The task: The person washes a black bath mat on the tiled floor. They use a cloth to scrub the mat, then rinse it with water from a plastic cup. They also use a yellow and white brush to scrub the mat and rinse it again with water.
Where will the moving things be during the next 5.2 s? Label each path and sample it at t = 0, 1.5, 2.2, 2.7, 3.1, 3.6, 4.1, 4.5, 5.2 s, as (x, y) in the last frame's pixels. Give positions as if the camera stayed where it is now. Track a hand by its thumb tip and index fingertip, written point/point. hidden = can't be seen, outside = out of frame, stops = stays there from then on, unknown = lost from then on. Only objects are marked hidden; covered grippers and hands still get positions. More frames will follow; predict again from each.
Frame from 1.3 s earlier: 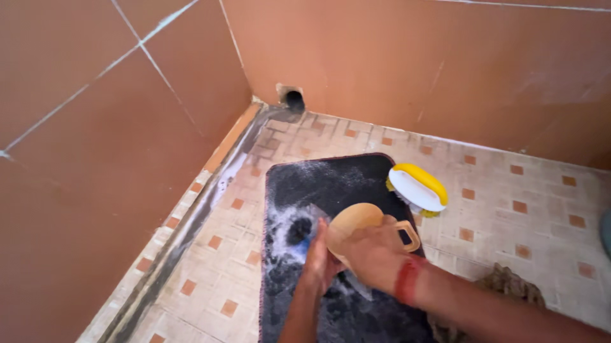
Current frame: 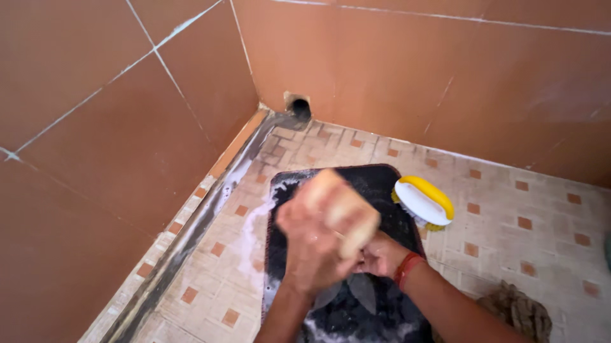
peach plastic mug: (340, 212) outside outside outside (417, 225) (439, 232) (465, 223) (461, 231) (432, 223)
yellow and white scrub brush: (423, 201) (423, 201) (423, 201) (423, 201) (424, 189) (454, 201) (477, 201) stops
brown patterned cloth: (516, 313) (516, 313) (516, 313) (516, 313) (516, 313) (516, 313) (482, 336) (600, 312) outside
left hand: (354, 246)/(370, 221) outside outside outside (384, 203)/(390, 186) (415, 213)/(418, 195) (465, 263)/(468, 235) (522, 301)/(541, 275) (418, 226)/(406, 202)
right hand: (346, 226)/(333, 233) outside outside outside (466, 215)/(449, 210) (483, 220)/(479, 208) outside/(467, 309) (583, 328)/(571, 293) (434, 201)/(426, 201)

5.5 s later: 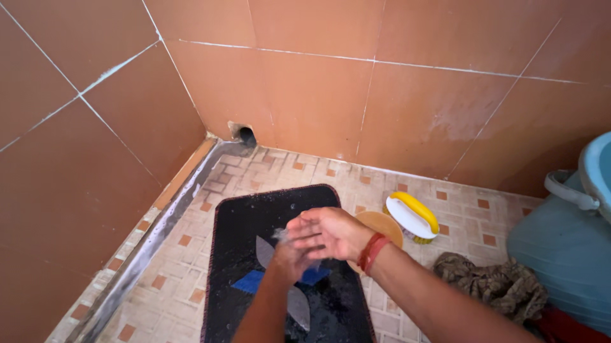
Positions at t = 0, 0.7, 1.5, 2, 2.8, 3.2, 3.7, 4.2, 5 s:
peach plastic mug: (379, 233) (384, 237) (394, 237) stops
yellow and white scrub brush: (412, 216) (412, 216) (412, 216) (412, 216) (420, 193) (310, 232) (297, 240) (289, 287) (280, 210)
left hand: (303, 231)/(311, 228) (363, 236)/(367, 227) (313, 245)/(310, 248) (331, 236)/(336, 236) (384, 200)/(388, 199) (275, 264)/(270, 258) (270, 278)/(263, 250) (262, 275)/(253, 246) (237, 287)/(225, 264)
right hand: (308, 219)/(302, 228) (378, 221)/(366, 221) (355, 209)/(345, 212) (341, 224)/(334, 236) (429, 200)/(428, 189) (335, 234)/(321, 235) (303, 269)/(290, 210) (300, 317)/(285, 269) (281, 232)/(287, 193)

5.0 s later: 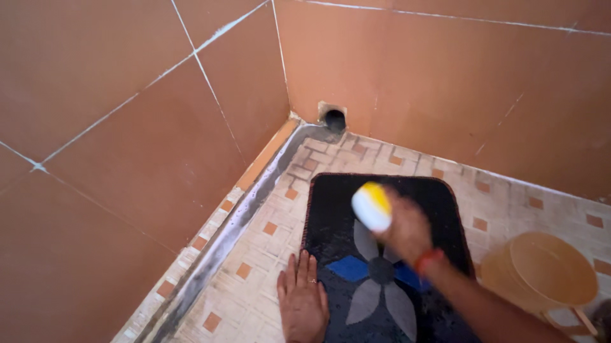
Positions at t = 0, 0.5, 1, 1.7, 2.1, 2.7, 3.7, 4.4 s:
yellow and white scrub brush: (372, 207) (324, 236) (332, 205) (324, 189) (341, 175) (336, 271) (418, 243) (420, 323)
black bath mat with flower design: (381, 271) (381, 271) (381, 271) (381, 271) (381, 271) (389, 254) (399, 271) (403, 299)
left hand: (320, 285)/(310, 258) (319, 283)/(310, 263) (320, 279)/(310, 258) (321, 281)/(312, 260) (321, 285)/(310, 261) (308, 290)/(304, 261) (307, 288)/(308, 269) (334, 320)/(319, 289)
right hand: (375, 232)/(387, 190) (341, 252)/(333, 202) (342, 226)/(331, 182) (332, 211)/(326, 169) (338, 204)/(341, 166) (348, 284)/(340, 232) (402, 271)/(410, 231) outside/(422, 291)

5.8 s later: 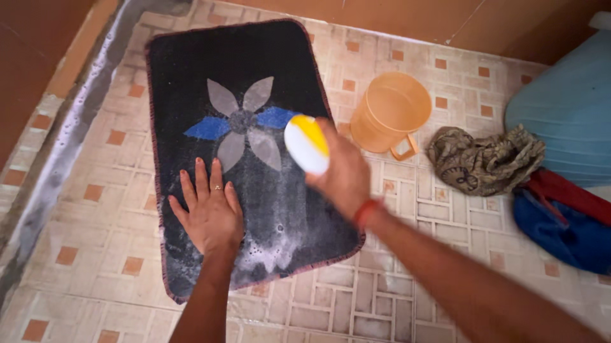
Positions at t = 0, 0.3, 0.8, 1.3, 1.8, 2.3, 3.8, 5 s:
yellow and white scrub brush: (306, 144) (321, 171) (305, 150) (261, 108) (235, 134) (238, 135) (193, 66) (143, 43)
left hand: (228, 185)/(213, 160) (225, 184)/(213, 160) (231, 188)/(215, 161) (234, 193)/(217, 166) (238, 203)/(220, 176) (260, 167)/(209, 134) (218, 149)/(182, 122) (214, 144)/(175, 119)
right hand: (304, 177)/(311, 122) (322, 201)/(334, 161) (310, 186)/(315, 135) (269, 141)/(272, 89) (254, 163)/(237, 109) (260, 147)/(236, 95) (211, 93)/(195, 38) (159, 68)/(137, 12)

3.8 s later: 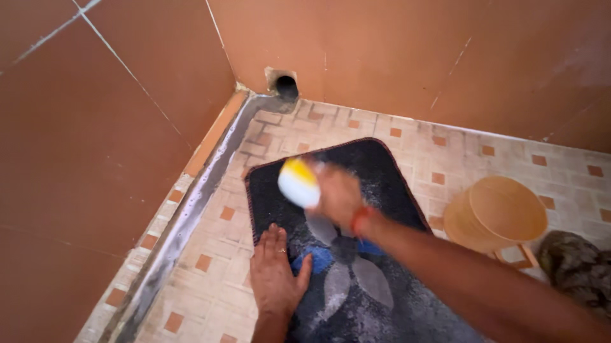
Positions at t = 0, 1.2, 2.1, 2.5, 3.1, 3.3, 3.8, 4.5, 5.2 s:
yellow and white scrub brush: (299, 183) (263, 163) (320, 186) (337, 177) (355, 229) (370, 159) (355, 173) (357, 192) (338, 264)
left hand: (308, 258)/(280, 228) (305, 253)/(275, 227) (319, 267)/(286, 235) (322, 271)/(286, 237) (331, 271)/(297, 232) (333, 271)/(300, 233) (315, 255)/(295, 224) (314, 254)/(295, 225) (305, 253)/(293, 226)
right hand: (310, 206)/(305, 162) (270, 182)/(264, 141) (331, 220)/(334, 170) (343, 209)/(352, 161) (371, 260)/(361, 202) (368, 189)/(374, 141) (361, 201)/(370, 155) (363, 218)/(358, 168) (364, 296)/(335, 239)

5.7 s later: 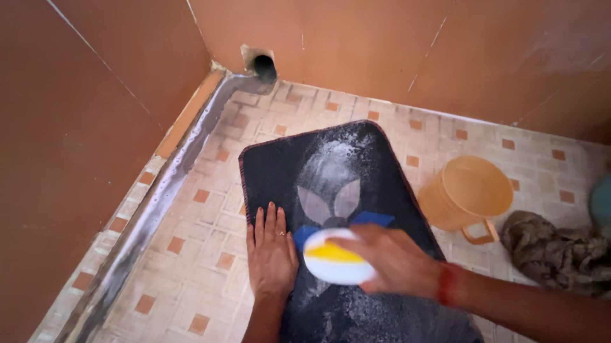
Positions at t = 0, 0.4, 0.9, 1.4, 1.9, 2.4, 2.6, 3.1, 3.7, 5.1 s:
yellow and white scrub brush: (339, 256) (325, 208) (325, 215) (341, 236) (331, 242) (311, 223) (315, 220) (312, 222) (290, 183) (340, 237)
right hand: (365, 275)/(334, 225) (342, 237)/(329, 185) (336, 235)/(319, 185) (368, 266)/(336, 215) (361, 269)/(325, 214) (332, 250)/(303, 197) (336, 237)/(300, 194) (340, 244)/(298, 199) (309, 201)/(280, 154) (358, 261)/(338, 203)

